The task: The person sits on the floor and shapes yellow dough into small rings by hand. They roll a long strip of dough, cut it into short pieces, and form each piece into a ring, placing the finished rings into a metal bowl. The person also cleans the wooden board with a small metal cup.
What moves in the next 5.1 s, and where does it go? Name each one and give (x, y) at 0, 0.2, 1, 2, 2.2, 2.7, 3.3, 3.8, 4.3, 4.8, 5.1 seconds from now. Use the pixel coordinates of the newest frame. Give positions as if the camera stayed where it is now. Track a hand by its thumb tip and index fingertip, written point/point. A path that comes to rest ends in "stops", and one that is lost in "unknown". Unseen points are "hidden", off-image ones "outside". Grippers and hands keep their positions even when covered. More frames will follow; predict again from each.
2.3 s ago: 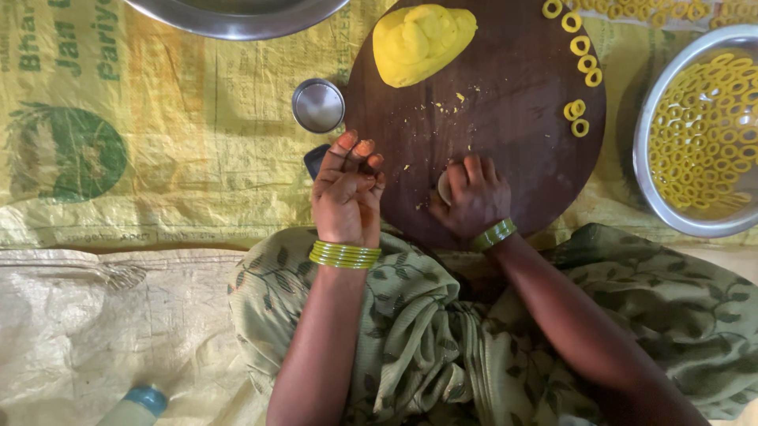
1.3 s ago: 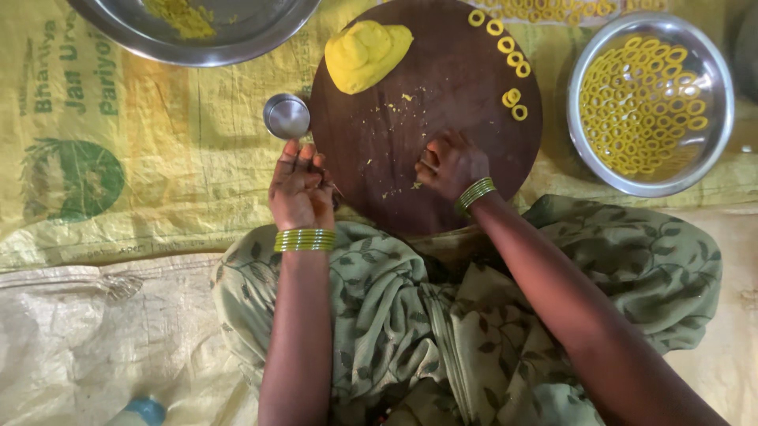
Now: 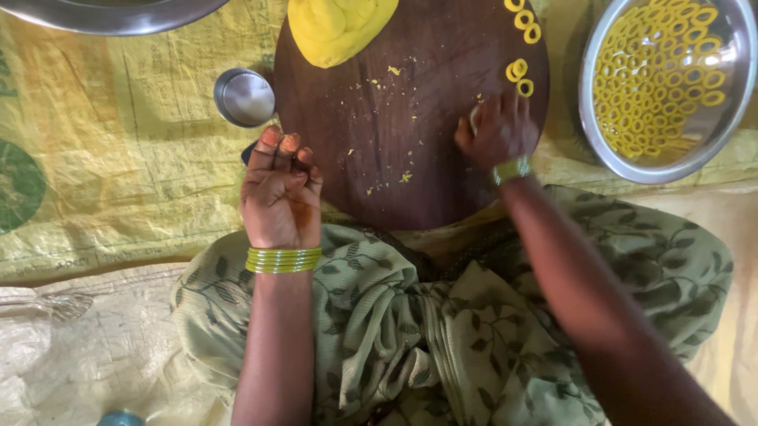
small steel cup: (491, 121) (496, 101) (468, 144) (460, 119) (464, 75) (461, 150) (454, 88) (463, 146) (462, 106) (456, 100) (451, 89)
left hand: (296, 175)/(274, 133) (294, 174)/(272, 132) (294, 171)/(274, 130) (296, 176)/(274, 135) (295, 176)/(273, 135) (304, 180)/(286, 137) (299, 165)/(279, 123) (324, 162)/(309, 125) (384, 140)/(393, 97) (389, 161)/(384, 120) (387, 160)/(390, 124)
right hand: (464, 123)/(487, 105) (467, 108)/(488, 91) (440, 148)/(463, 131) (435, 119)/(459, 96) (436, 79)/(460, 56) (432, 153)/(451, 130) (427, 83)/(451, 59) (435, 150)/(456, 122) (428, 111)/(455, 80) (421, 111)/(449, 73) (422, 98)/(448, 76)

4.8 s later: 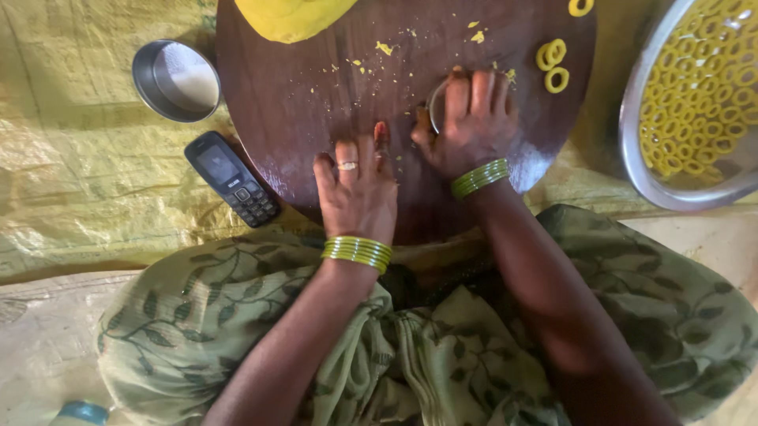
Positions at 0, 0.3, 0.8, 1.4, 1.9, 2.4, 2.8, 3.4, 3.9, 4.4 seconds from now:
small steel cup: (462, 108) (459, 91) (454, 160) (443, 75) (446, 150) (441, 162) (479, 175) (471, 200) (458, 184) (508, 173)
left hand: (379, 175)/(375, 126) (376, 174)/(381, 132) (369, 178)/(383, 136) (364, 183)/(381, 140) (368, 173)/(379, 136) (363, 175)/(376, 138) (349, 191)/(364, 154) (456, 197)/(447, 167) (433, 184)/(435, 167) (427, 173)/(424, 167)
right hand: (420, 116)/(457, 74) (423, 99)/(455, 74) (417, 172)/(445, 147) (404, 85)/(436, 57) (409, 152)/(431, 124) (403, 174)/(427, 139) (455, 161)/(458, 154) (492, 163)/(470, 167) (443, 183)/(444, 161) (497, 165)/(512, 132)

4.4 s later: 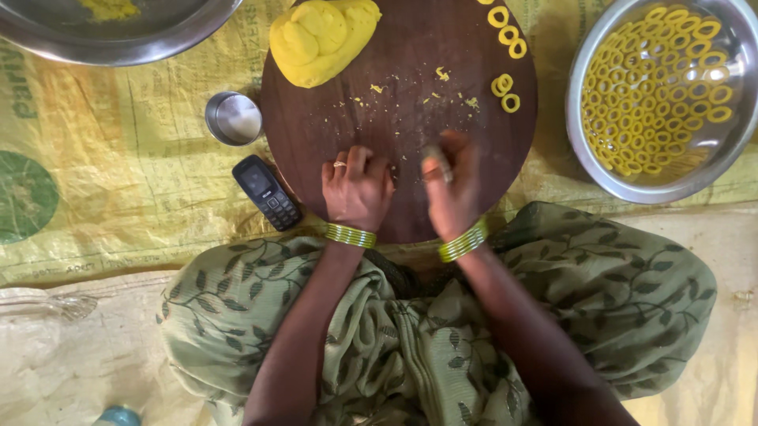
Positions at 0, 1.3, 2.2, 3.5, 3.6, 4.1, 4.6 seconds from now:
small steel cup: (441, 164) (397, 215) stops
left hand: (386, 169)/(382, 164) (320, 149)/(320, 147) (329, 142)/(328, 133) (333, 143)/(331, 137) stops
right hand: (430, 158)/(446, 135) (403, 191)/(405, 187) (456, 155)/(451, 147) (445, 150)/(445, 146) (461, 130)/(463, 125) (486, 106)/(481, 95) (457, 80)/(460, 77)

